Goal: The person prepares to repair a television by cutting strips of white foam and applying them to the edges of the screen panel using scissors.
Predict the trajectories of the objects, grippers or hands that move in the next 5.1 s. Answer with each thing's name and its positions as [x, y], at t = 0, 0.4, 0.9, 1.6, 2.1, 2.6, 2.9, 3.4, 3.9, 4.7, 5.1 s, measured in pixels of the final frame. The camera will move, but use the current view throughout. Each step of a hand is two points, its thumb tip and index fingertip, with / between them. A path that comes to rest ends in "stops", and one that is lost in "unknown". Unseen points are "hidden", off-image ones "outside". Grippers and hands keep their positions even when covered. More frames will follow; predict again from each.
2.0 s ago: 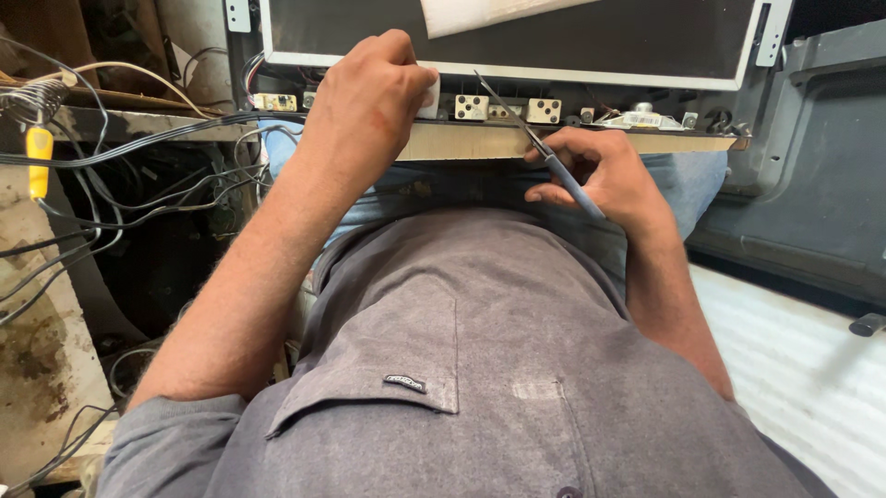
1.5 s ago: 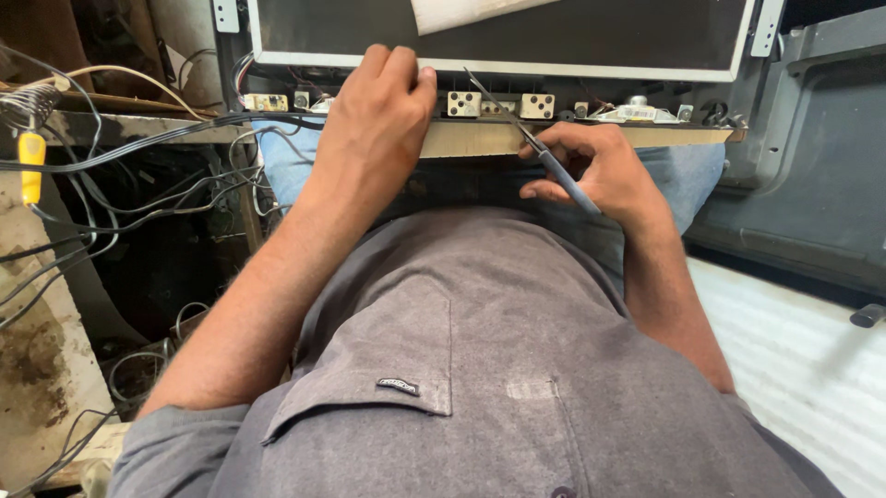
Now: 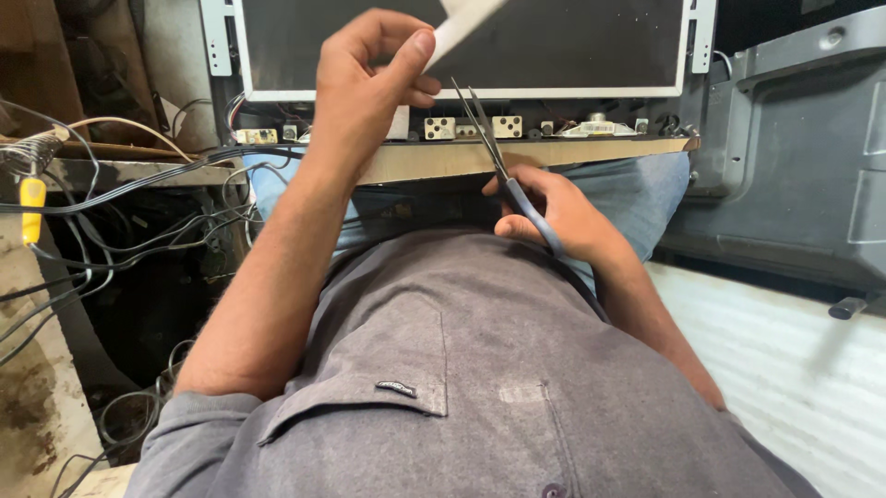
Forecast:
scissors with blue-grey handles: [501, 170] [502, 159] [495, 149] [487, 155] [648, 182] [650, 188] [642, 183] [649, 182] [651, 184] [657, 175] [657, 175]
long white foam strip: [468, 17] [521, 39] [563, 52] [492, 22] stops
small white foam piece: hidden hidden hidden [435, 68] [534, 112] [543, 106] [551, 116] [625, 114] [644, 122] [631, 129] [632, 128]
left hand: [427, 43]/[426, 38] [451, 103]/[442, 70] [458, 107]/[453, 78] [437, 76]/[428, 44] [527, 102]/[521, 79] [541, 92]/[541, 83] [547, 97]/[548, 89] [624, 98]/[625, 90] [644, 109]/[647, 99] [627, 122]/[626, 103] [631, 119]/[634, 105]
right hand: [493, 236]/[494, 194] [483, 220]/[492, 180] [490, 210]/[484, 183] [472, 205]/[483, 192] [615, 228]/[617, 204] [617, 225]/[617, 207] [612, 223]/[612, 203] [619, 222]/[618, 207] [620, 222]/[618, 207] [625, 211]/[624, 196] [625, 212]/[624, 197]

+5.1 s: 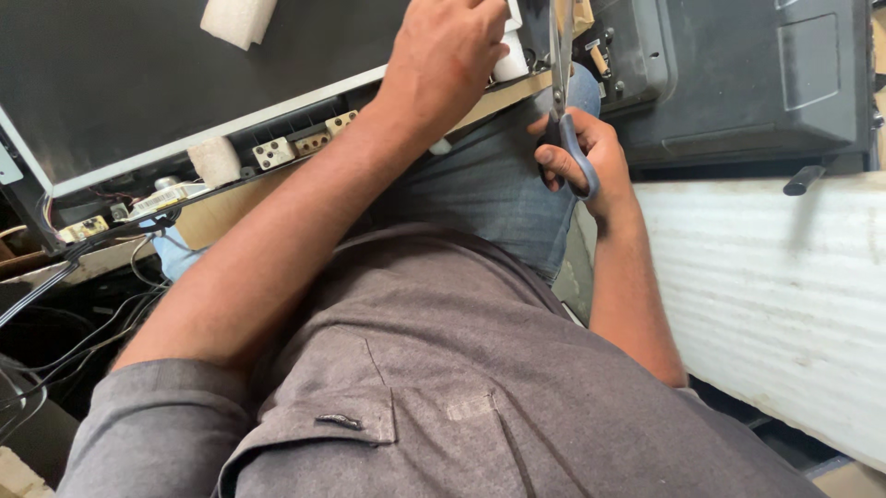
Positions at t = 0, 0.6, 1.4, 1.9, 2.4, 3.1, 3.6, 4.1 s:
scissors with blue-grey handles: [561, 100] [563, 97] [599, 94] [638, 77] [629, 74] [619, 75] stops
small white foam piece: [511, 58] [514, 53] [518, 47] [516, 16] [410, 48] [408, 77] [407, 77] [396, 75]
left hand: [507, 48]/[502, 31] [505, 72]/[503, 63] [504, 76]/[506, 68] [508, 37]/outside [406, 42]/[400, 7] [392, 73]/[398, 67] [407, 92]/[403, 67] [392, 85]/[411, 69]
right hand: [537, 154]/[538, 134] [538, 149]/[539, 132] [561, 138]/[566, 123] [590, 111]/[600, 95] [581, 108]/[591, 93] [573, 110]/[584, 91] stops

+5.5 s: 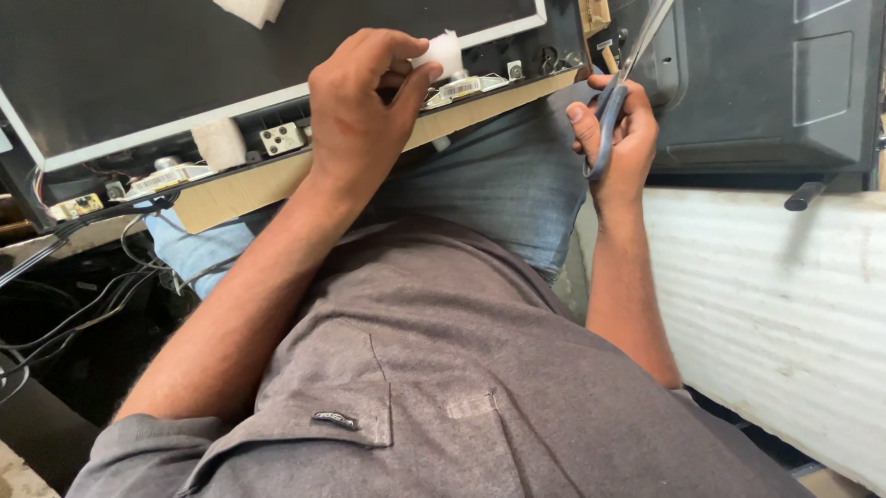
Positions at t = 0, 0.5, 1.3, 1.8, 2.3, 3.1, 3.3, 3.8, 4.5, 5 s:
scissors with blue-grey handles: [622, 77] [616, 81] [611, 79] [614, 78] [621, 85] [425, 146] [413, 151] [419, 159] [454, 149] [393, 184]
long white foam strip: [251, 10] [251, 10] [251, 10] [251, 10] outside outside outside [86, 12] outside outside
small white foam piece: [440, 55] [462, 56] [470, 53] [455, 58] [468, 62] stops
left hand: [438, 64]/[418, 48] [444, 72]/[450, 54] [443, 72]/[461, 54] [432, 79]/[442, 69] outside [275, 58]/[286, 6] [283, 122]/outside [254, 101]/[272, 42] outside [237, 84]/[291, 41]
right hand: [571, 106]/[594, 81] [568, 110]/[589, 87] [560, 112]/[580, 88] [566, 112]/[585, 88] [565, 123]/[584, 94] [407, 230]/[413, 153] [398, 243]/[400, 162] [399, 232]/[409, 162] [433, 222]/[440, 157] [434, 279]/[396, 201]

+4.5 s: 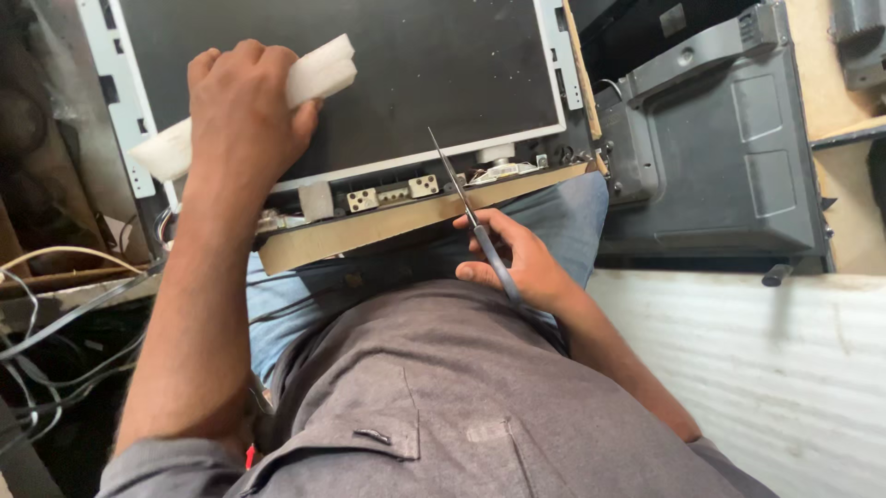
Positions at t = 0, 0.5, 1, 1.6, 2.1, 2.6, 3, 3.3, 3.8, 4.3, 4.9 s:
scissors with blue-grey handles: [472, 220] [425, 244] [432, 237] [428, 232] [426, 230] [425, 229] [433, 225] [423, 232] [430, 224] [435, 225] [428, 218]
long white foam strip: [249, 108] [285, 102] [320, 117] [334, 123] [352, 123] [355, 127] [350, 131] [385, 132] [379, 135] [397, 137] [372, 142]
left hand: [313, 103]/[292, 67] [327, 166]/[370, 140] [341, 192]/[384, 175] [392, 183]/[381, 169] [380, 186]/[348, 125] [386, 188]/[349, 125] [380, 186]/[344, 125] [399, 197]/[375, 139] [397, 194]/[374, 139] [410, 206]/[391, 148] [392, 200]/[379, 155]
right hand: [454, 277]/[460, 227] [460, 319]/[423, 260] [459, 307]/[420, 247] [434, 299]/[420, 241] [420, 300]/[417, 238] [408, 295]/[428, 258] [407, 281]/[428, 239] [417, 301]/[408, 235] [407, 293]/[427, 256] [410, 290]/[422, 240] [414, 286]/[423, 244]

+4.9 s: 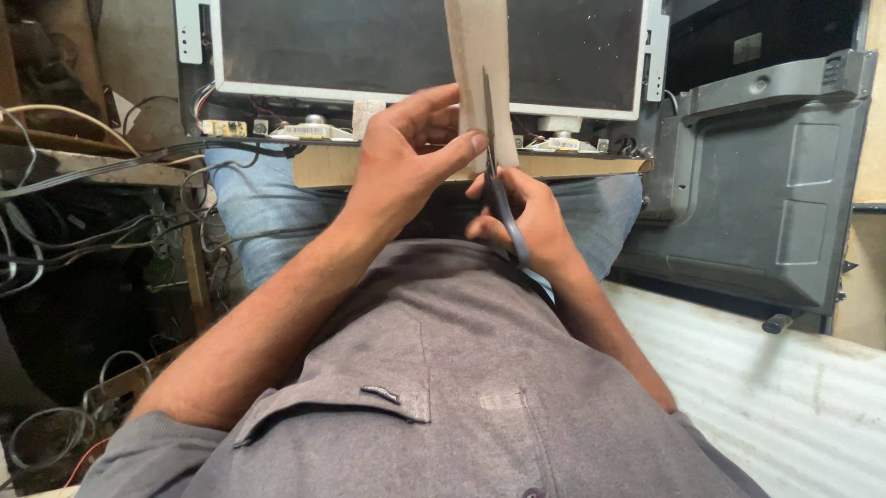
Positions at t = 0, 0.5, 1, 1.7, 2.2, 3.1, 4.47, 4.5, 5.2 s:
scissors with blue-grey handles: [493, 170] [489, 207] [488, 221] [471, 198] [467, 192] [462, 197] [451, 188] [450, 186] [468, 187]
long white foam strip: [480, 66] [379, 33] [516, 53] [475, 79] [455, 51] [383, 37] [360, 47] [376, 49] [444, 62]
left hand: [478, 136]/[473, 86] [363, 65]/[381, 23] [415, 114]/[445, 96] [398, 114]/[414, 100] [413, 133]/[408, 112] [370, 118]/[390, 56] [402, 151]/[408, 48] [406, 162]/[405, 41] [456, 152]/[443, 125]
right hand: [461, 235]/[476, 197] [472, 284]/[468, 217] [501, 292]/[460, 222] [466, 264]/[456, 212] [450, 259]/[455, 206] [451, 272]/[450, 212] [465, 264]/[436, 212] [457, 262]/[435, 206] [438, 240]/[451, 183]

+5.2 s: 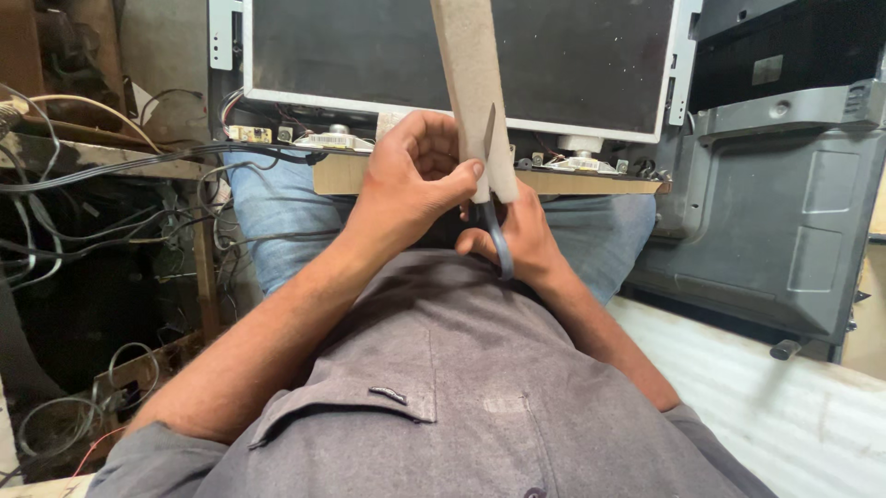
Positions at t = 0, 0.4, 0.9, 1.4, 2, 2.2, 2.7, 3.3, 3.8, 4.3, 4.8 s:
scissors with blue-grey handles: [486, 198] [484, 194] [490, 213] [483, 208] [479, 208] [485, 201] [491, 173] [488, 181] [506, 188] [495, 163] [480, 189]
long white foam strip: [472, 76] [464, 77] [471, 89] [447, 88] [430, 46] [523, 59] [569, 129] [551, 107] hidden hidden hidden
short white foam strip: hidden hidden hidden hidden hidden hidden hidden hidden hidden [11, 74] [461, 109]
left hand: [478, 164]/[466, 137] [476, 159]/[464, 133] [477, 156]/[473, 148] [451, 133]/[445, 126] [414, 99]/[392, 49] [433, 128]/[426, 89] [472, 153]/[462, 128] [466, 159]/[448, 133] unknown
right hand: [455, 249]/[468, 193] [440, 244]/[466, 200] [456, 261]/[464, 202] [449, 259]/[449, 194] [466, 285]/[461, 212] [474, 276]/[467, 209] [472, 249]/[472, 190] [475, 258]/[480, 215] [478, 241]/[477, 206] [460, 222]/[475, 179] [457, 264]/[456, 192]

